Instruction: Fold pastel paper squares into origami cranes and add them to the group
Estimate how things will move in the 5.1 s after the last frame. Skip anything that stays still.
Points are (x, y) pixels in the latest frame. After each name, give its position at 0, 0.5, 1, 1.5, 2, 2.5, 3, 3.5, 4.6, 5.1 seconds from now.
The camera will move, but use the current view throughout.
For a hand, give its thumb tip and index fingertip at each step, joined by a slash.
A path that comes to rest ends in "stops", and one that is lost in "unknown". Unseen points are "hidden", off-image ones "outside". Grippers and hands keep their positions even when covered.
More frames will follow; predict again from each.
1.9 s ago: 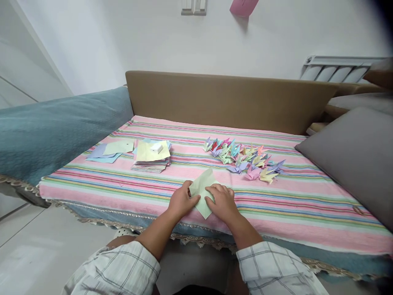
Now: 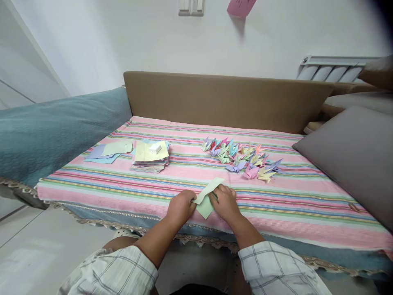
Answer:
left hand: (193, 203)/(197, 200) (195, 199)/(202, 193) (194, 207)/(204, 197) (194, 201)/(203, 192) (199, 199)/(200, 188) (197, 197)/(199, 185) (197, 197)/(200, 184) (197, 196)/(201, 184) (198, 198)/(205, 186) (201, 199)/(208, 189)
right hand: (211, 194)/(209, 193) (213, 191)/(209, 187) (214, 194)/(211, 195) (211, 195)/(207, 194) (206, 197)/(205, 195) (235, 182)/(231, 176) (235, 179)/(226, 174) (233, 180)/(220, 177) (220, 187)/(208, 186) (217, 188)/(208, 192)

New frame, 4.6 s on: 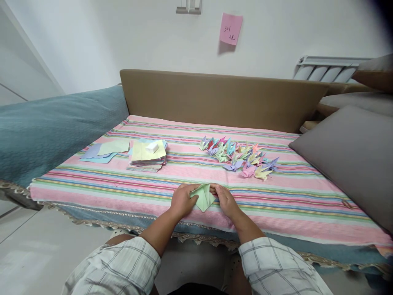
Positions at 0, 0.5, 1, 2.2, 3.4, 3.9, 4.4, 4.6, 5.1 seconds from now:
light green origami paper: (204, 197) (204, 198) (204, 199) (203, 198) (197, 190) stops
left hand: (195, 197)/(202, 185) (198, 198)/(205, 188) (196, 205)/(207, 200) (198, 194)/(199, 184) (184, 188)/(190, 181) (187, 189)/(193, 185) (194, 188)/(195, 189) (196, 189)/(197, 190) (194, 191)/(198, 189)
right hand: (217, 186)/(206, 185) (214, 187)/(206, 191) (211, 195)/(208, 193) (208, 191)/(209, 190) (208, 190)/(206, 188) (207, 191)/(205, 189) stops

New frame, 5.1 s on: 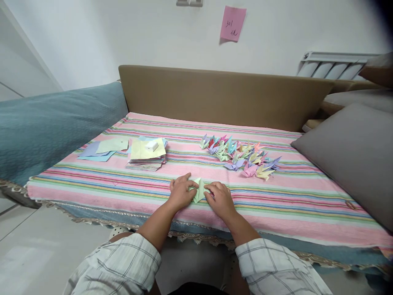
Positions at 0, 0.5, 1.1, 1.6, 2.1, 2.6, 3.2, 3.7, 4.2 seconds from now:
light green origami paper: (199, 190) (199, 189) (198, 189) (199, 187) (204, 186) (207, 187) (206, 189) (202, 191) (200, 190)
left hand: (194, 191)/(198, 189) (196, 193)/(197, 188) (203, 201)/(201, 193) (202, 199)/(201, 194) (204, 197)/(203, 189) (205, 197)/(205, 188) (205, 198)/(205, 190) (199, 185)/(200, 182) (198, 186)/(196, 178)
right hand: (206, 192)/(204, 187) (206, 193)/(204, 187) (206, 193)/(204, 187) (207, 192)/(204, 188) (209, 193)/(207, 190) (213, 193)/(211, 176) (210, 197)/(207, 192) (205, 196)/(204, 193) (202, 196)/(203, 196)

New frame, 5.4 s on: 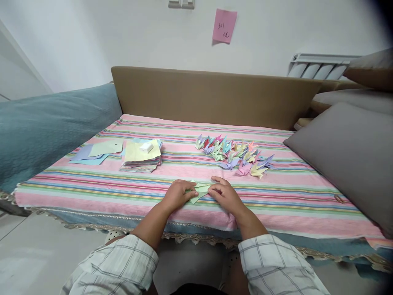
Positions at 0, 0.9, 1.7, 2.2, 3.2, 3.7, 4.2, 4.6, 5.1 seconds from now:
light green origami paper: (200, 191) (199, 192) (194, 193) (192, 193) (192, 192) (193, 190) (199, 190) stops
left hand: (198, 194)/(197, 194) (195, 194)/(197, 190) (188, 192)/(190, 193) (182, 191)/(186, 190) (179, 193)/(181, 194) (200, 216)/(202, 192) (200, 216)/(202, 193) (196, 205)/(200, 193) (193, 192)/(197, 190)
right hand: (210, 191)/(208, 192) (208, 191)/(205, 188) (206, 194)/(195, 191) (208, 195)/(196, 192) (208, 195)/(197, 192) (208, 194)/(199, 192) (217, 192)/(214, 191) (209, 198)/(202, 190) (202, 196)/(199, 193)

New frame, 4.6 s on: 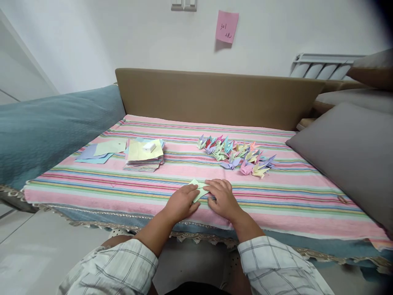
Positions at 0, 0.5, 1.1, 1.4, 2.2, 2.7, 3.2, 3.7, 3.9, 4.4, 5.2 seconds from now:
left hand: (198, 203)/(202, 192) (195, 191)/(198, 188) (189, 185)/(187, 177) (188, 185)/(187, 174) (187, 188)/(188, 186) (190, 193)/(193, 185) (193, 192)/(195, 189) (196, 203)/(195, 196) (196, 198)/(195, 188) (197, 196)/(197, 178) (199, 193)/(200, 185)
right hand: (211, 197)/(203, 189) (203, 194)/(200, 192) (205, 189)/(204, 181) (201, 191)/(198, 191) (201, 192)/(197, 191) (200, 192)/(198, 187) (200, 193)/(198, 186) (200, 193)/(198, 186) (201, 193)/(199, 188) (203, 192)/(201, 190) (208, 191)/(206, 192)

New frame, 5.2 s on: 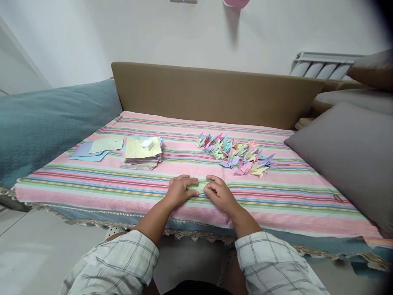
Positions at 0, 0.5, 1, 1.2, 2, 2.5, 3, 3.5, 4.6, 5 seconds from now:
left hand: (198, 192)/(199, 184) (195, 190)/(199, 185) (187, 186)/(191, 182) (186, 187)/(189, 185) (195, 200)/(202, 185) (196, 202)/(203, 191) (196, 202)/(202, 191) (195, 202)/(203, 189) (191, 207)/(191, 183) (193, 198)/(196, 193)
right hand: (207, 190)/(204, 190) (204, 191)/(201, 183) (202, 191)/(198, 184) (202, 191)/(197, 185) (202, 191)/(198, 186) (210, 191)/(207, 191) (211, 190)/(206, 187) (208, 191)/(205, 190) (197, 206)/(196, 187) (201, 197)/(197, 188)

